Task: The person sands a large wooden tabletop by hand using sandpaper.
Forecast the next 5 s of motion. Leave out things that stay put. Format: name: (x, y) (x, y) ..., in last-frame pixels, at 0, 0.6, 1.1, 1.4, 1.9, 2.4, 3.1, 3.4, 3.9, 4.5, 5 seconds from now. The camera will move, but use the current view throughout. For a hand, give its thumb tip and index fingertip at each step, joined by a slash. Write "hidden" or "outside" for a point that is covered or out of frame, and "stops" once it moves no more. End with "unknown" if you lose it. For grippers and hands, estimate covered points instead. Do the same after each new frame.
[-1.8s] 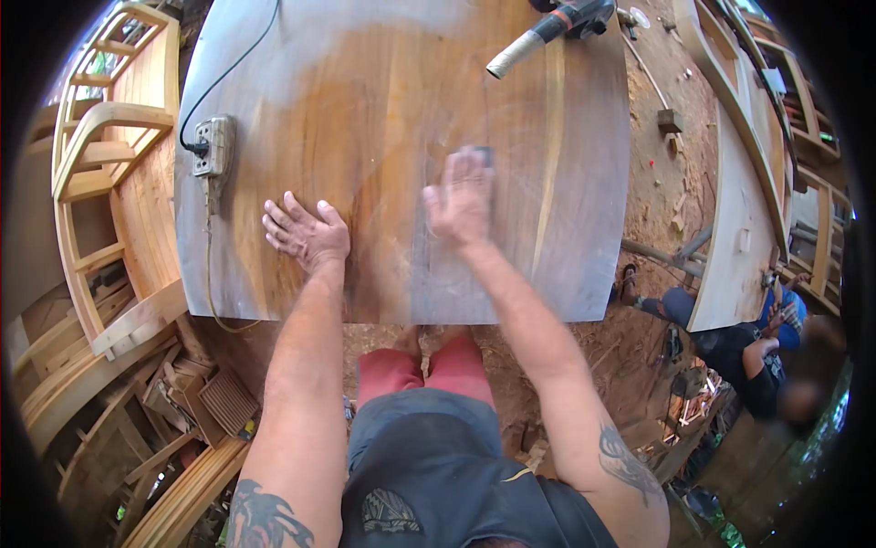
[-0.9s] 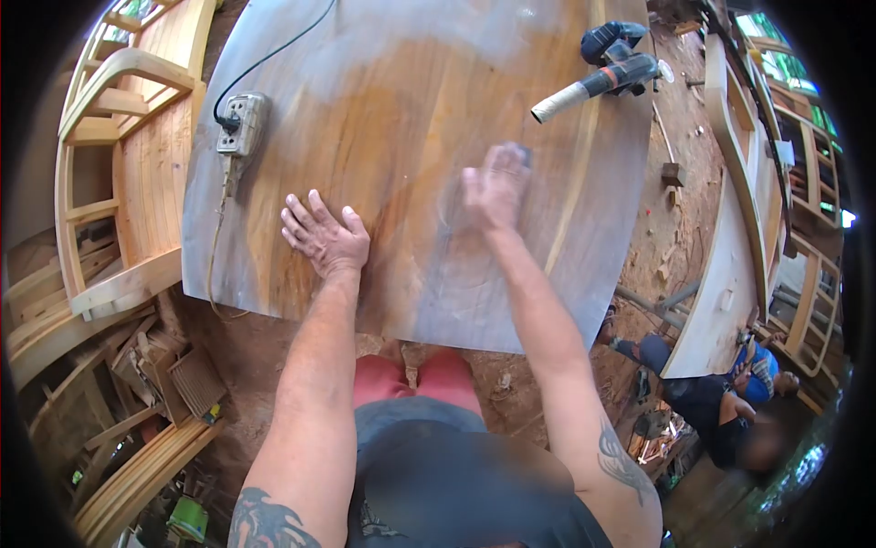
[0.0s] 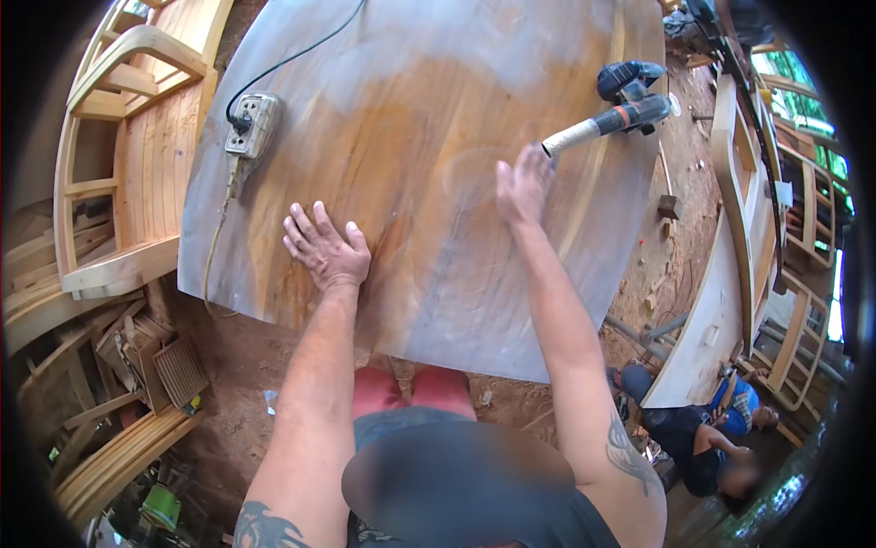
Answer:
small grey sandpaper piece: (542, 156) (483, 123) (464, 141) (502, 88) (449, 95) (441, 144) (535, 130) (533, 181) (553, 150) (519, 126) (467, 182)
right hand: (499, 166)/(528, 140) (445, 159)/(467, 126) (431, 182)/(453, 141) (452, 100)/(482, 77) (404, 130)/(429, 93) (407, 196)/(426, 150) (479, 151)/(511, 124) (492, 211)/(517, 176) (508, 165)/(536, 140) (469, 148)/(497, 117) (435, 237)/(457, 190)

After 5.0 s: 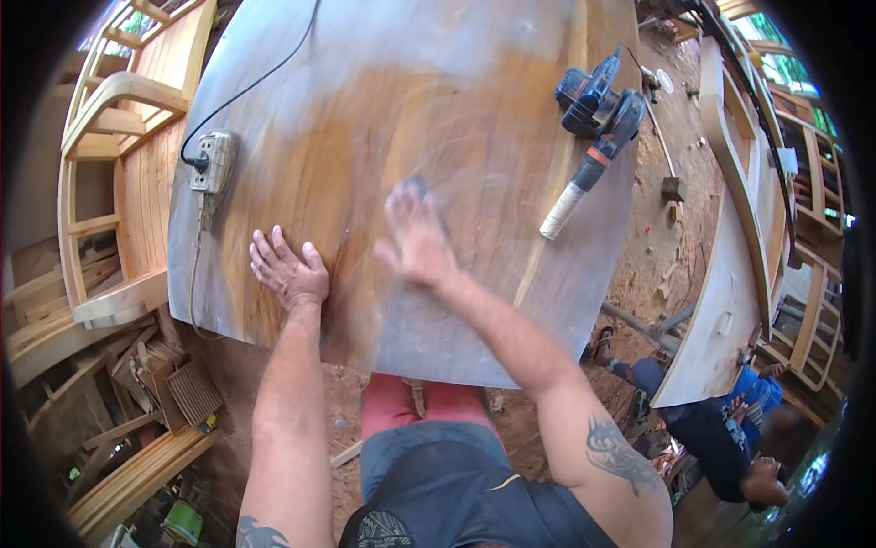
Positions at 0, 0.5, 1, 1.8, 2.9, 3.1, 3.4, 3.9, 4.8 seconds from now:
small grey sandpaper piece: (415, 189) (431, 236) (458, 268) (426, 313) (445, 321) (335, 328) (382, 299) (330, 289) (334, 229)
left hand: (308, 246)/(274, 226) (307, 246)/(274, 227) (307, 245)/(275, 227) (301, 246)/(274, 229) (236, 269)/(212, 255) stops
right hand: (389, 250)/(405, 199) (395, 296)/(409, 246) (424, 322)/(442, 277) (388, 356)/(406, 316) (402, 342)/(427, 312) (309, 369)/(317, 331) (341, 329)/(362, 295) (298, 334)/(307, 295) (295, 268)/(314, 225)

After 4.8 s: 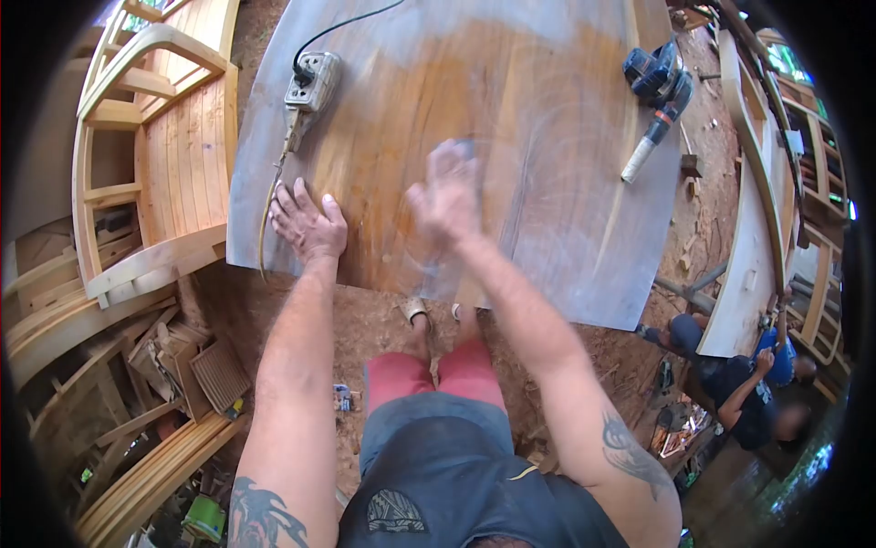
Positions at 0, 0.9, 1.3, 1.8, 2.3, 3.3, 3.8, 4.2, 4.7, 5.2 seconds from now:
small grey sandpaper piece: (464, 149) (481, 113) (508, 97) (483, 71) (453, 65) (456, 64) (465, 72) (430, 76) (462, 87) (482, 82)
right hand: (415, 188)/(439, 145) (429, 155)/(454, 115) (454, 118)/(486, 88) (433, 106)/(458, 73) (418, 109)/(431, 71) (437, 110)/(443, 70) (446, 115)/(451, 76) (407, 135)/(411, 91) (443, 140)/(448, 94) (459, 125)/(467, 84)

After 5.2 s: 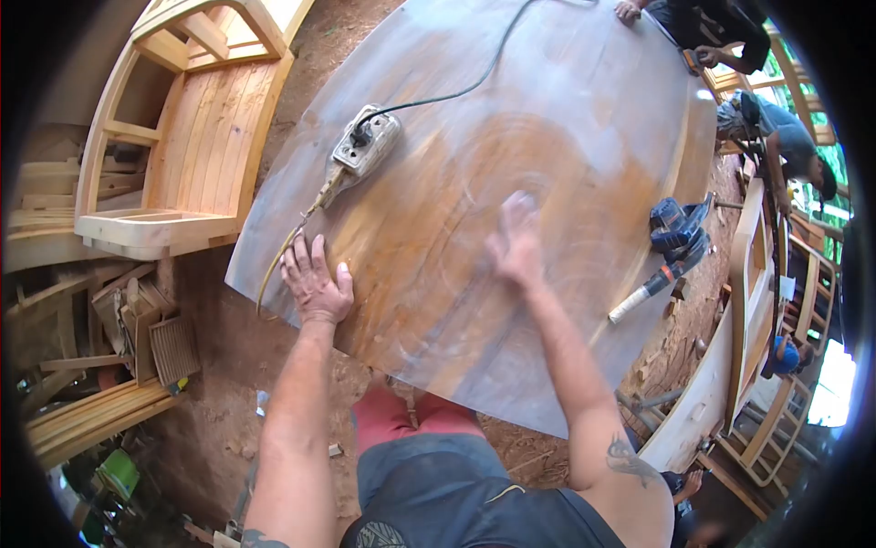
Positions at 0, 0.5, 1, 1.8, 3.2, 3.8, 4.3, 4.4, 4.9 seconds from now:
small grey sandpaper piece: (524, 203) (522, 174) (513, 150) (492, 180) (510, 157) (435, 183) (403, 214) (429, 251) (408, 298)
left hand: (343, 268)/(318, 236) (343, 268)/(318, 236) (343, 268)/(318, 236) (343, 266)/(318, 236) (345, 271)/(320, 239) (344, 267)/(319, 235) (343, 267)/(319, 236) (343, 268)/(318, 237) (277, 253)/(273, 226)
right hand: (487, 238)/(509, 199) (477, 204)/(504, 168) (463, 174)/(491, 140) (455, 225)/(473, 184) (460, 197)/(488, 159) (393, 232)/(413, 185) (371, 271)/(382, 224) (402, 301)/(412, 257) (379, 340)/(393, 299)

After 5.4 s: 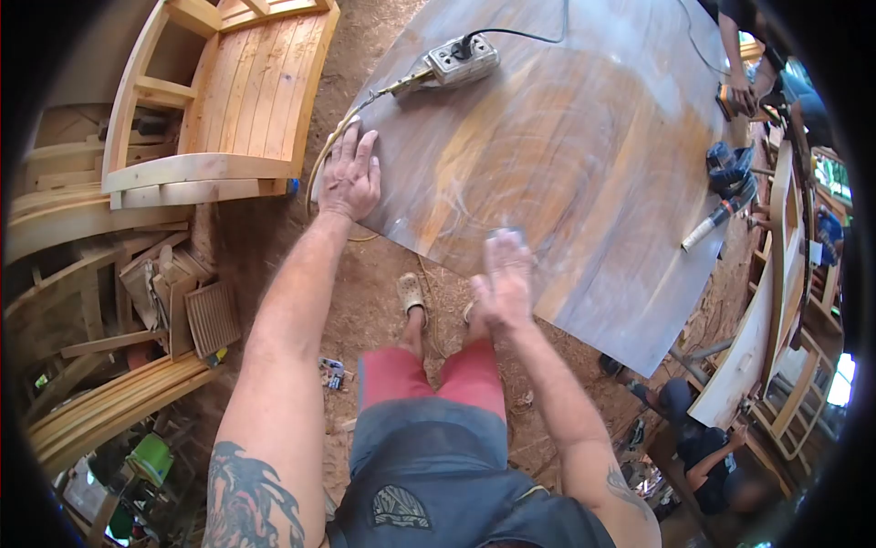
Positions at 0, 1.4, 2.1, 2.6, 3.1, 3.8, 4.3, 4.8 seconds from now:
small grey sandpaper piece: (512, 237) (503, 242) (445, 202) (472, 246) (497, 267) (515, 165) (465, 161) (448, 166)
right hand: (475, 280)/(494, 237) (456, 282)/(477, 240) (402, 251)/(422, 205) (427, 290)/(449, 245) (455, 307)/(479, 266) (460, 193)/(493, 156) (425, 203)/(451, 158) (412, 219)/(432, 171)

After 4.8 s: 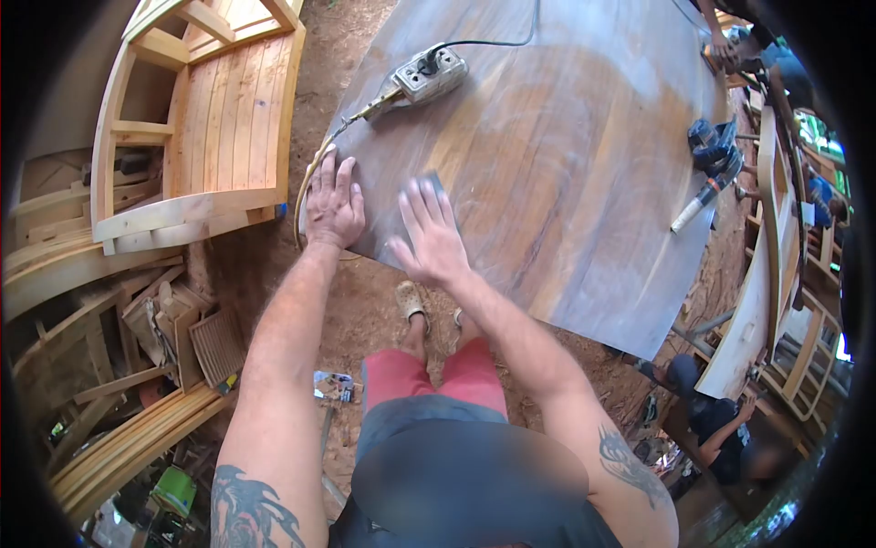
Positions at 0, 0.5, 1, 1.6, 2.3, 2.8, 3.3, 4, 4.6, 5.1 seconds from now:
small grey sandpaper piece: (431, 184) (437, 182) (471, 167) (523, 125) (459, 172) (516, 208) (529, 236) (622, 210) (589, 228) (612, 204)
left hand: (354, 187)/(352, 158) (353, 186)/(351, 157) (353, 187)/(350, 157) (352, 186)/(350, 156) (355, 186)/(354, 156) (355, 187)/(354, 157) (357, 187)/(356, 157) (355, 185)/(354, 158) (481, 167)/(456, 137) (483, 162)/(458, 135)
right hand: (402, 239)/(416, 190) (407, 239)/(417, 191) (440, 210)/(452, 165) (474, 159)/(497, 125) (417, 227)/(434, 178) (472, 251)/(493, 211) (488, 271)/(512, 232) (572, 215)/(601, 197) (548, 258)/(572, 226) (578, 234)/(595, 204)

